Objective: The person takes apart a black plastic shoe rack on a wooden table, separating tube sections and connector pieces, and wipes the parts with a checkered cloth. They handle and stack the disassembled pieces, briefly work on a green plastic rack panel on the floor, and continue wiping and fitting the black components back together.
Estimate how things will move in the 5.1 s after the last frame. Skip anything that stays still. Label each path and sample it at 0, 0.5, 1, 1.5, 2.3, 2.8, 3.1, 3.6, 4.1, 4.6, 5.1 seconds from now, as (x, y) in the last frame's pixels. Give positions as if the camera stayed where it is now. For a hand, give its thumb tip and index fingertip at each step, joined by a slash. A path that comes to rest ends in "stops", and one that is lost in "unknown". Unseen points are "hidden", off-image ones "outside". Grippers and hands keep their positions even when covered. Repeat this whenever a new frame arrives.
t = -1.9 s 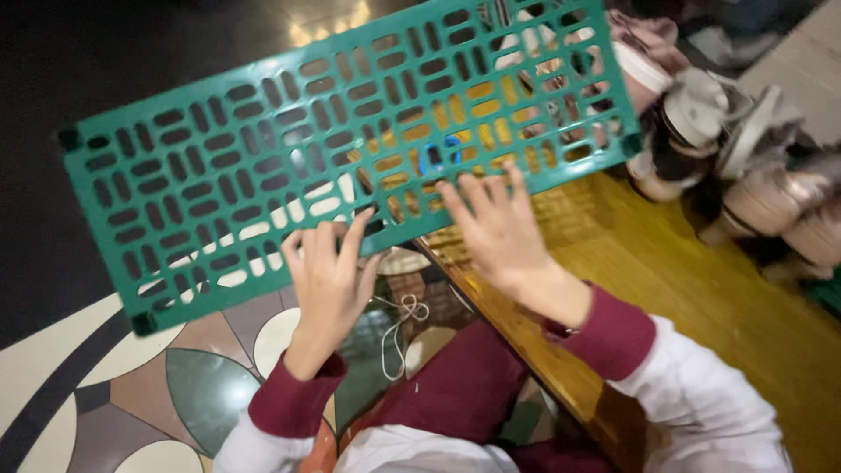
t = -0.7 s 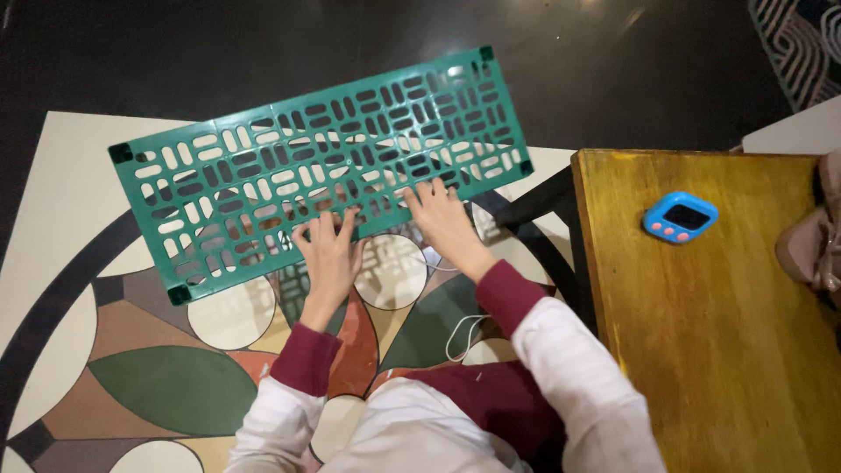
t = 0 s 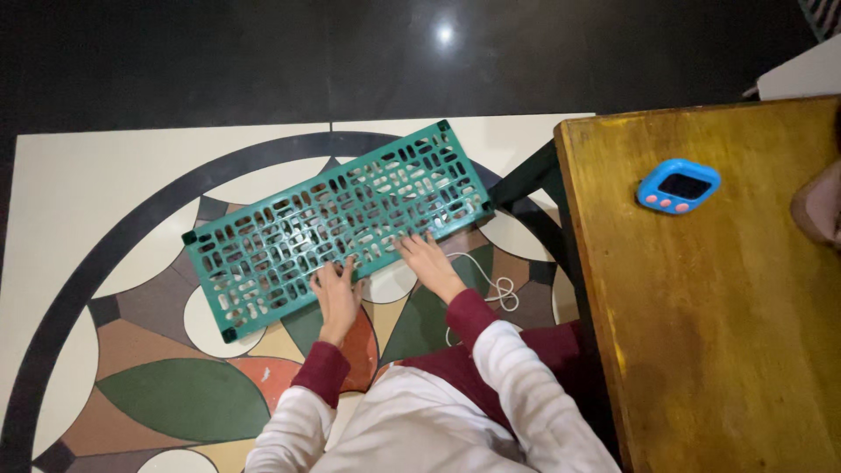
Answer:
green perforated rack panel: (342, 230) (363, 239) (363, 239) (363, 239) hidden hidden hidden hidden hidden hidden hidden
left hand: (362, 283)/(352, 257) (447, 239)/(441, 204) (672, 306)/(717, 276) (837, 444)/outside outside outside outside outside outside outside outside
right hand: (411, 258)/(395, 240) (457, 229)/(450, 197) (711, 311)/(758, 270) outside outside outside outside outside outside outside outside

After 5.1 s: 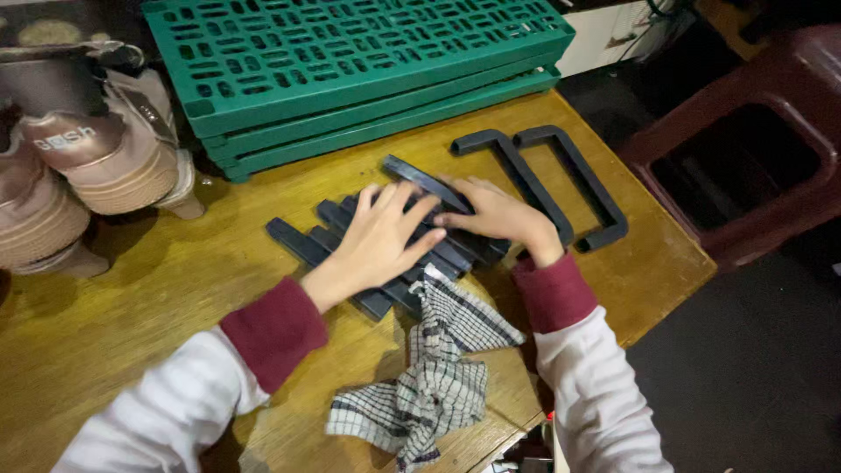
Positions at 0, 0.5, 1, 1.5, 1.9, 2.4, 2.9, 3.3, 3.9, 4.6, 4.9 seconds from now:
bunch of black square tubes: (444, 217) (423, 229) (401, 222) (405, 213) (395, 215) (398, 208) (390, 167) (393, 196) (413, 220) (414, 196) (428, 194)
bunch of black square tubes: (348, 263) (355, 306) (355, 306) (355, 306) (355, 306) (355, 306) (355, 306) (355, 306) (355, 306) (322, 319) (265, 290)
left hand: (435, 238)/(431, 201) (421, 257)/(422, 183) (419, 246)/(393, 201) (402, 258)/(414, 158) (397, 254)/(422, 166) (407, 260)/(400, 172) (414, 220)/(352, 138) (407, 245)/(338, 156) (401, 294)/(376, 180) (319, 390)/(350, 279) (293, 346)/(275, 231)
right hand: (442, 225)/(441, 174) (457, 276)/(424, 188) (460, 259)/(424, 183) (448, 239)/(423, 156) (451, 255)/(420, 175) (444, 231)/(421, 181) (388, 229)/(411, 161) (377, 255)/(399, 179) (385, 259)/(395, 210) (389, 239)/(393, 199) (395, 229)/(401, 190)

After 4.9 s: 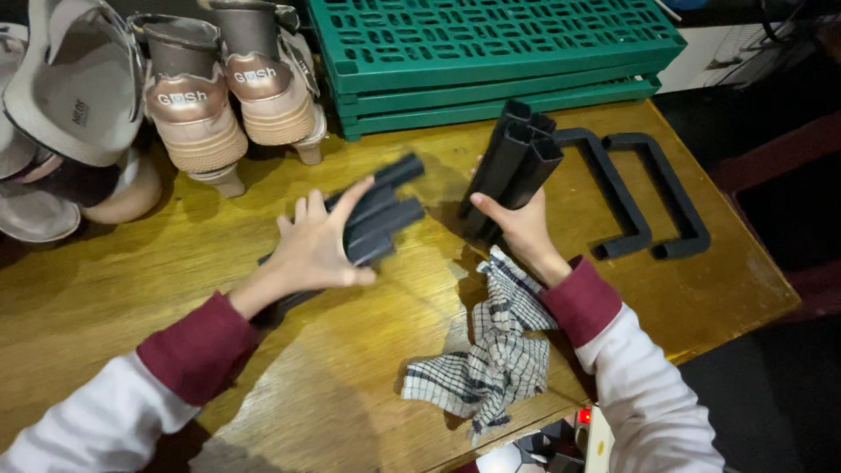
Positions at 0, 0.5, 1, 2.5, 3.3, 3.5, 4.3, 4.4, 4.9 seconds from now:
bunch of black square tubes: (513, 168) (498, 173) (377, 179) (317, 229) (321, 267) (322, 260) (227, 290) (202, 296) (201, 282)
bunch of black square tubes: (348, 234) (451, 180) (339, 169) (304, 207) (300, 247) (298, 241) (240, 257) (221, 261) (231, 254)
left hand: (367, 285)/(369, 181) (476, 240)/(432, 125) (378, 284)/(266, 152) (298, 305)/(225, 212) (303, 349)/(235, 248) (299, 334)/(225, 242) (235, 369)/(94, 273) (204, 381)/(54, 280) (195, 368)/(37, 282)
right hand: (473, 198)/(485, 163) (480, 236)/(467, 179) (355, 278)/(333, 202) (310, 300)/(291, 233) (313, 318)/(310, 232) (309, 312)/(318, 235) (253, 343)/(221, 250) (225, 352)/(205, 250) (226, 341)/(202, 264)

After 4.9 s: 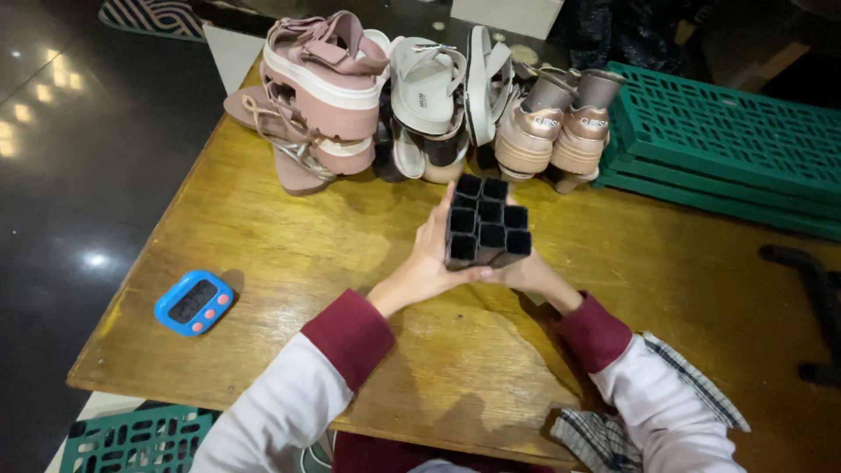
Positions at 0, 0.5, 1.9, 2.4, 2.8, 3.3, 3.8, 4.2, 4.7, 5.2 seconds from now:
bunch of black square tubes: (499, 226) (486, 242) (470, 254) (464, 247) (484, 239) (483, 247) (531, 236) (532, 236) (528, 228) (527, 236)
bunch of black square tubes: (464, 223) (448, 239) (416, 239) (410, 252) (429, 243) (427, 258) (432, 253) (439, 251) (436, 245) (432, 260)
left hand: (490, 275)/(451, 182) (477, 279)/(444, 192) (452, 277)/(403, 209) (446, 250)/(432, 215) (456, 251)/(443, 202) (461, 272)/(450, 210) (443, 272)/(485, 240) (466, 299)/(478, 226) (470, 288)/(477, 222) (462, 300)/(472, 238)
right hand: (473, 275)/(476, 218) (466, 278)/(479, 212) (459, 284)/(470, 208) (465, 285)/(469, 205) (488, 273)/(485, 197) (486, 276)/(482, 203) (548, 269)/(517, 209) (546, 276)/(510, 208) (532, 270)/(507, 205) (533, 264)/(513, 215)

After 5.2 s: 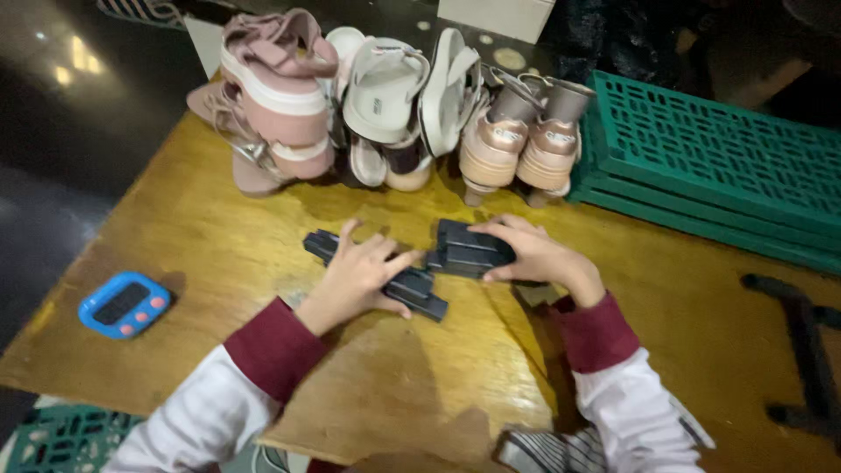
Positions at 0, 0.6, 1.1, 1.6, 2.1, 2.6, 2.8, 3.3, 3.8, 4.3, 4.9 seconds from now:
left hand: (407, 318)/(420, 254) (416, 328)/(411, 262) (425, 323)/(426, 265) (421, 324)/(422, 269) (416, 325)/(416, 270) (413, 327)/(408, 276) (415, 324)/(410, 274) (415, 326)/(406, 274) (409, 321)/(408, 278) (403, 321)/(404, 279) (404, 324)/(405, 270)
right hand: (488, 283)/(470, 230) (480, 281)/(467, 225) (482, 284)/(466, 232) (480, 283)/(462, 231) (477, 285)/(459, 233) (471, 286)/(444, 229) (469, 285)/(441, 228) (467, 287)/(443, 229) (467, 286)/(441, 230) (466, 277)/(445, 223) (463, 282)/(444, 231)

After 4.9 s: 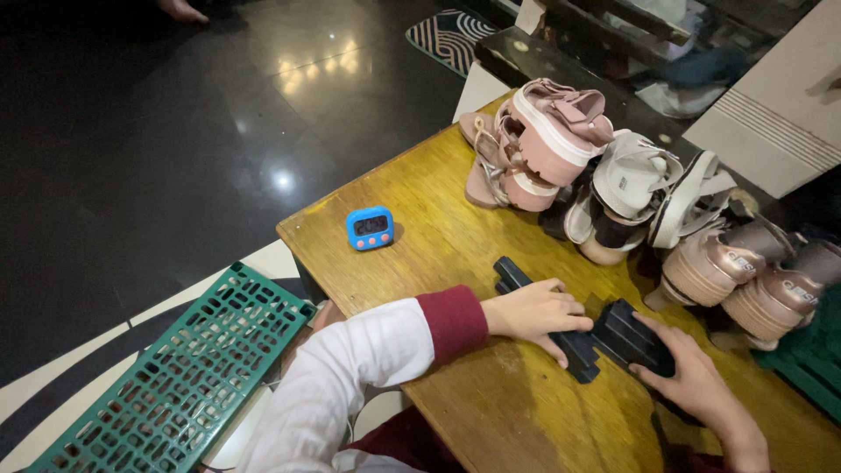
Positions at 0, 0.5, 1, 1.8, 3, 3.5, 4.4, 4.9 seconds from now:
checkered cloth: outside outside outside outside outside (667, 441) (630, 468) (637, 471)
bunch of black square tubes: (641, 344) (641, 345) (638, 347) (689, 374) stops
single black square tube: hidden hidden hidden hidden (676, 349) (643, 323) (601, 325) (607, 324)
left hand: (562, 369)/(587, 325) (564, 367)/(583, 330) (563, 367)/(584, 332) (585, 320)/(604, 276) (628, 378)/(674, 388) (630, 381)/(667, 383) (627, 361)/(693, 376) (625, 361)/(700, 363)
right hand: (631, 370)/(637, 314) (634, 369)/(637, 318) (628, 372)/(636, 316) (598, 327)/(605, 283) outside (669, 427)/(674, 417) (641, 402)/(667, 387) (650, 407)/(675, 384)

